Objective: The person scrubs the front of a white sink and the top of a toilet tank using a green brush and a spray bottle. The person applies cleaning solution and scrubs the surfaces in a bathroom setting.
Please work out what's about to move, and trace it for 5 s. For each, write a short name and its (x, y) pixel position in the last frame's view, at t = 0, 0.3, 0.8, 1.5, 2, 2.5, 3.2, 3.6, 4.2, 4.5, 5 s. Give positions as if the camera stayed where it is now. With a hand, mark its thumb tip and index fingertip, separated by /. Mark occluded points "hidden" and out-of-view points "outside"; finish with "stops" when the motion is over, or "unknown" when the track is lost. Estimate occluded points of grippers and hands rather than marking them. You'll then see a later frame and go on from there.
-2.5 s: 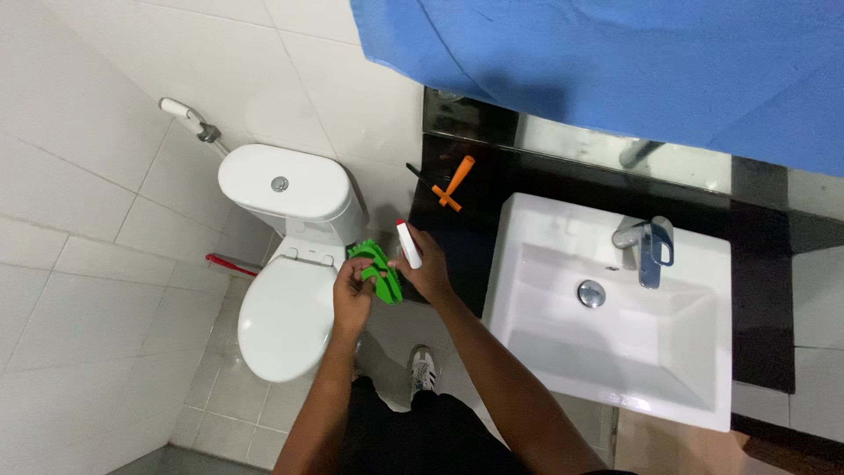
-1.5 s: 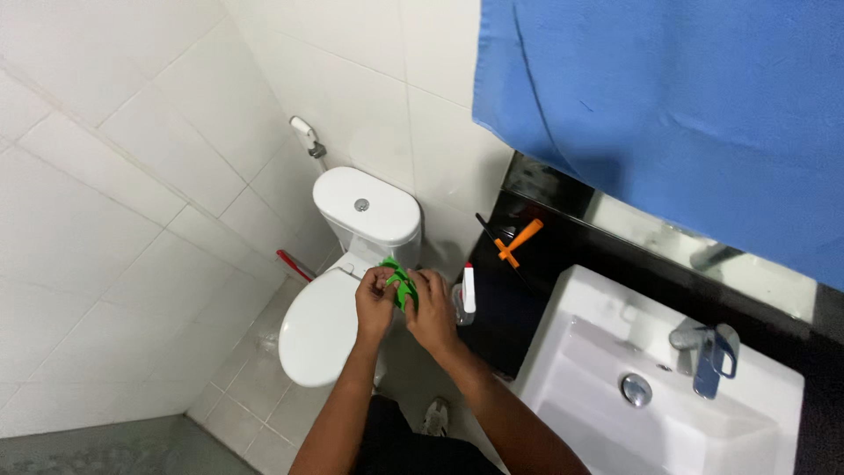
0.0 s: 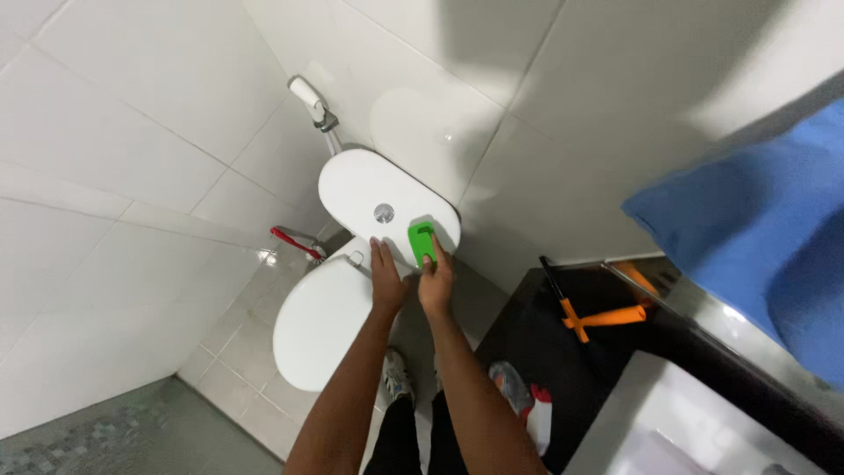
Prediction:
green scrub brush: (422, 244) (417, 232) (424, 240) (417, 235) (429, 226) (426, 223) (426, 244) (423, 243) (410, 227) (432, 231) (424, 220)
right hand: (427, 255)/(434, 232) (419, 242)/(427, 224) (428, 255)/(438, 233) (422, 252)/(430, 231) (431, 248)/(434, 230) (431, 243)/(434, 220) (431, 270)/(433, 243) (430, 263)/(429, 242) (416, 248)/(414, 226) (434, 251)/(438, 229) (425, 238)/(426, 220)

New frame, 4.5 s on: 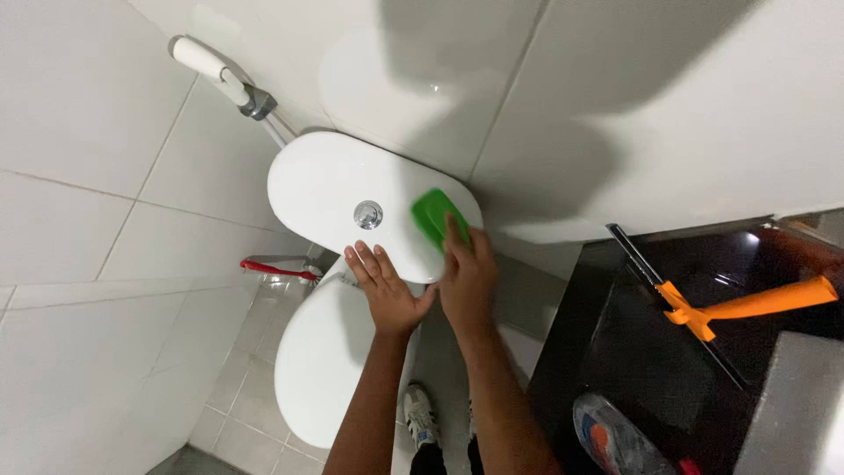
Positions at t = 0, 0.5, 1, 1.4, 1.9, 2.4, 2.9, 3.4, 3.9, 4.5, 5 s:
green scrub brush: (440, 220) (424, 207) (414, 222) (417, 214) (449, 212) (441, 184) (414, 185) (423, 212) (450, 221) (445, 188) (416, 181)
left hand: (434, 275)/(375, 245) (434, 274)/(375, 248) (332, 235)/(299, 241) (346, 222)/(307, 235) stops
right hand: (449, 249)/(448, 215) (432, 233)/(427, 206) (421, 248)/(416, 215) (424, 240)/(416, 205) (458, 242)/(453, 211) (449, 210)/(446, 184) (427, 210)/(417, 184) (430, 234)/(420, 211) (456, 252)/(450, 232) (450, 217)/(449, 183) (422, 210)/(417, 174)

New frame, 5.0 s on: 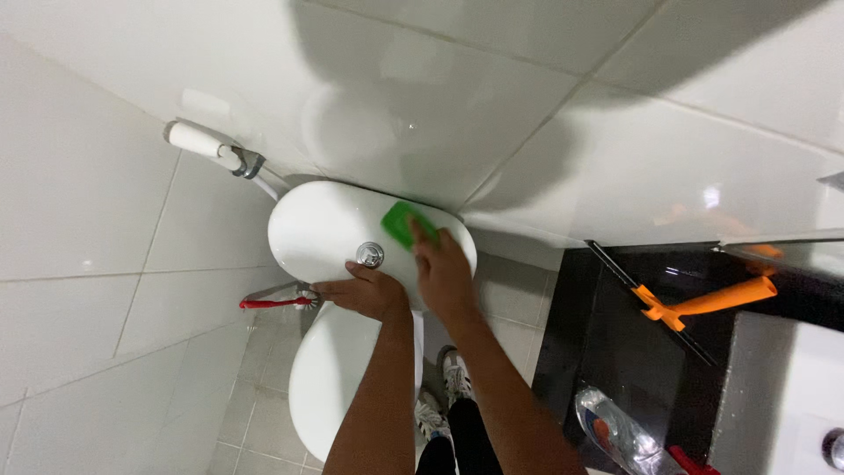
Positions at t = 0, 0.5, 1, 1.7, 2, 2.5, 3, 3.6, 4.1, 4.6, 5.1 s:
green scrub brush: (409, 226) (390, 244) (416, 243) (362, 241) (346, 216) (334, 227) (342, 209) (332, 214) (303, 205) (319, 208) (332, 202)
left hand: (346, 265)/(314, 284) (345, 266)/(312, 281) (346, 266)/(305, 277) (324, 294)/(272, 228) (324, 287)/(268, 222) (323, 285)/(270, 226) (293, 291)/(267, 218) (273, 215)/(296, 189) (257, 150)/(298, 152) (265, 138)/(303, 133) (263, 147)/(296, 141)
right hand: (418, 250)/(410, 220) (401, 269)/(389, 239) (423, 269)/(414, 264) (358, 263)/(365, 232) (342, 239)/(347, 203) (326, 253)/(336, 216) (330, 230)/(348, 198) (322, 231)/(336, 197) (290, 225)/(300, 187) (306, 233)/(320, 194) (319, 225)/(335, 188)

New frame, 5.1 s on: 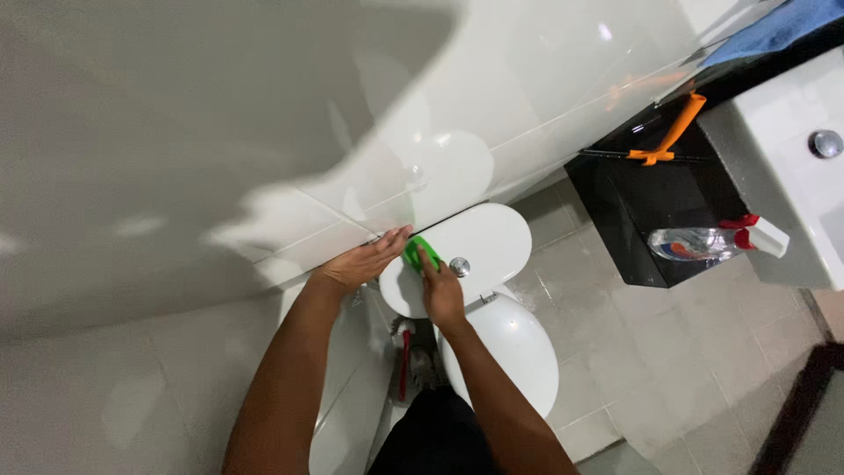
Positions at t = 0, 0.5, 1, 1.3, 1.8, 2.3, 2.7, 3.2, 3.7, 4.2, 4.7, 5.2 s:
green scrub brush: (422, 256) (405, 272) (404, 279) (407, 267) (395, 280) (409, 283) (406, 280) (419, 271) (428, 263) (423, 249) (406, 268) (404, 273)
left hand: (384, 254)/(397, 237) (387, 251)/(399, 234) (390, 249)/(403, 231) (388, 252)/(404, 235) (389, 250)/(406, 233) (394, 251)/(408, 232) (395, 248)/(411, 231) (395, 247)/(412, 232) (389, 272)/(403, 247) (385, 270)/(400, 246) stops
right hand: (425, 275)/(418, 247) (404, 286)/(391, 259) (404, 295)/(391, 273) (397, 280)/(389, 263) (389, 295)/(377, 272) (411, 303)/(397, 277) (407, 299)/(395, 276) (421, 290)/(411, 265) (425, 281)/(418, 254) (422, 267)/(417, 242) (402, 282)/(392, 262) (404, 289)/(392, 268)

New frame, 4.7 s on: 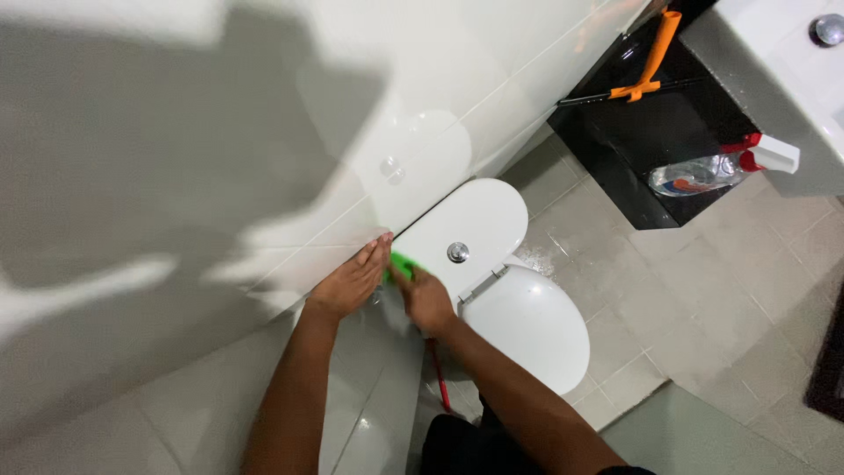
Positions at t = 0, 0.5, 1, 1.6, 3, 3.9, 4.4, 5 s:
green scrub brush: (401, 268) (400, 274) (411, 278) (420, 270) (424, 246) (416, 248) (405, 255) (413, 277)
right hand: (400, 283)/(386, 265) (403, 290)/(387, 272) (413, 300)/(398, 276) (423, 290)/(410, 265) (427, 265)/(417, 239) (417, 265)/(404, 242) (404, 276)/(392, 256) (415, 296)/(402, 274)

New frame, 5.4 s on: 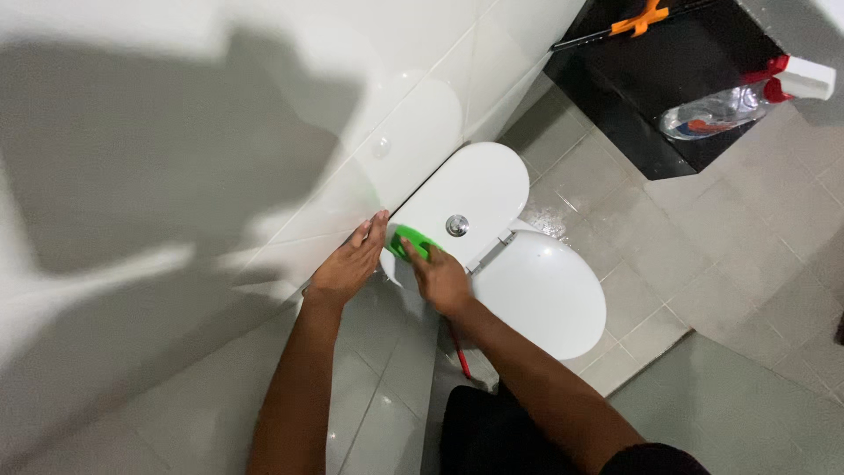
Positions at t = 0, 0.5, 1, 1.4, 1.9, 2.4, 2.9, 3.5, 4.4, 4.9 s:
green scrub brush: (411, 244) (417, 230) (437, 216) (424, 232) (449, 235) (453, 216) (435, 208) (470, 184) (453, 183) (475, 186)
right hand: (413, 265)/(399, 239) (414, 255)/(414, 223) (425, 238)/(438, 206) (421, 256)/(415, 224) (454, 256)/(442, 229) (455, 236)/(446, 209) (436, 226)/(424, 203) (472, 205)/(465, 175) (461, 200)/(447, 175) (482, 205)/(471, 178)

